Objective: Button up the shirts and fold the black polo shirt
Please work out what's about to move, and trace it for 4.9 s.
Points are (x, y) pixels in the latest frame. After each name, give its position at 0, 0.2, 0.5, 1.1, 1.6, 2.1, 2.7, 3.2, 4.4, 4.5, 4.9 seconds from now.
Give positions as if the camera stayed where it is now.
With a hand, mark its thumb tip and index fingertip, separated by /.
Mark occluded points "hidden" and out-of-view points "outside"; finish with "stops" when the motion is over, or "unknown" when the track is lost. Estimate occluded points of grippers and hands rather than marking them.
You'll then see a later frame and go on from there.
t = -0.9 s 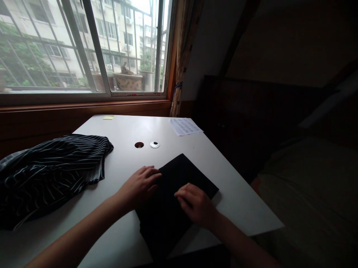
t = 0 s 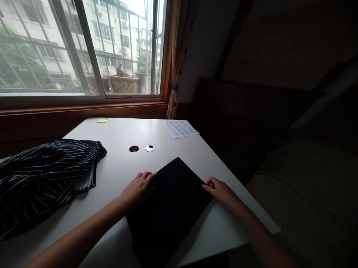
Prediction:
folded black polo shirt: (168, 208) (168, 206) (183, 204) (199, 200) (200, 199) (202, 194) (212, 181) (217, 177) (217, 177) (217, 176) (215, 174)
left hand: (154, 189)/(159, 176) (152, 185)/(155, 171) (162, 195)/(164, 179) (183, 165)/(184, 158) (175, 165)/(175, 155) (171, 164)/(172, 156) unknown
right hand: (203, 185)/(207, 186) (208, 188)/(212, 190) (208, 169)/(210, 171) (187, 157)/(186, 152) (196, 159)/(197, 153) (175, 197)/(176, 179) (197, 180)/(195, 167) (200, 187)/(196, 171) (182, 162)/(181, 154) (182, 161)/(181, 153) (195, 158)/(194, 152)

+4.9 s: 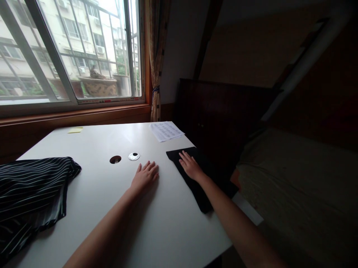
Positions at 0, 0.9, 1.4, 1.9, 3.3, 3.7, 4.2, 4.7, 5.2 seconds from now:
right hand: (181, 161)/(180, 154) (208, 183)/(209, 171) (186, 175)/(188, 164) unknown

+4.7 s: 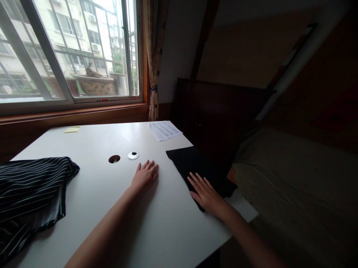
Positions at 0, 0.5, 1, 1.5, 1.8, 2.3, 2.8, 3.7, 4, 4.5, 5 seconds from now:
black shirt with white stripes: (30, 199) (30, 199) (30, 199) (30, 199) (30, 199) (30, 199) (9, 218) outside outside (84, 240) (93, 241)
right hand: (191, 194)/(187, 179) (185, 195)/(182, 181) (207, 182)/(213, 172) (186, 176)/(187, 162) unknown

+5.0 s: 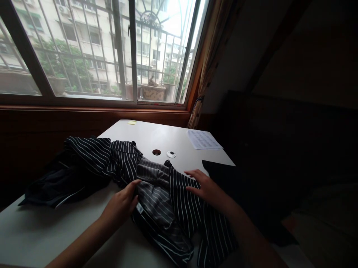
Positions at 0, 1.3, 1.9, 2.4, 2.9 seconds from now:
black shirt with white stripes: (157, 197) (157, 206) (165, 216) (157, 220) (155, 183)
left hand: (136, 196)/(141, 182) (140, 165)/(141, 149) (122, 211)/(127, 198) unknown
right hand: (188, 188)/(184, 173) (170, 234)/(169, 240) (203, 165)/(199, 171) (224, 185)/(220, 184) (213, 123)/(211, 119)

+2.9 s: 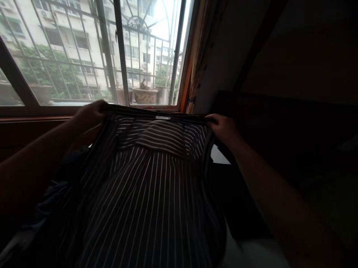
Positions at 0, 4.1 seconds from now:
black shirt with white stripes: (151, 194) (150, 206)
left hand: (117, 114)/(119, 114) (115, 231)/(126, 224)
right hand: (205, 126)/(203, 122) (191, 195)/(188, 193)

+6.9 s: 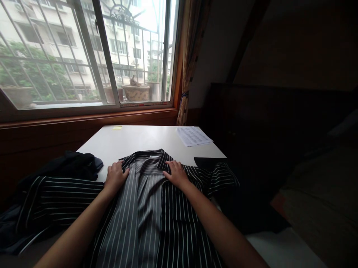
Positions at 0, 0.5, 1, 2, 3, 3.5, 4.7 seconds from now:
black shirt with white stripes: (150, 220) (153, 221) (156, 220) (159, 213) (160, 211) (159, 213) (158, 210)
left hand: (127, 168)/(125, 161) (126, 179)/(124, 170) (147, 170)/(145, 160) (149, 168)/(152, 167) (149, 164)/(153, 165) (157, 175)/(161, 176) (153, 171)/(153, 170)
right hand: (166, 171)/(166, 163) (172, 182)/(172, 172) (174, 174)/(172, 173) (171, 168)/(170, 171) (173, 166)/(174, 172) (173, 166)/(173, 171) (166, 180)/(169, 176)

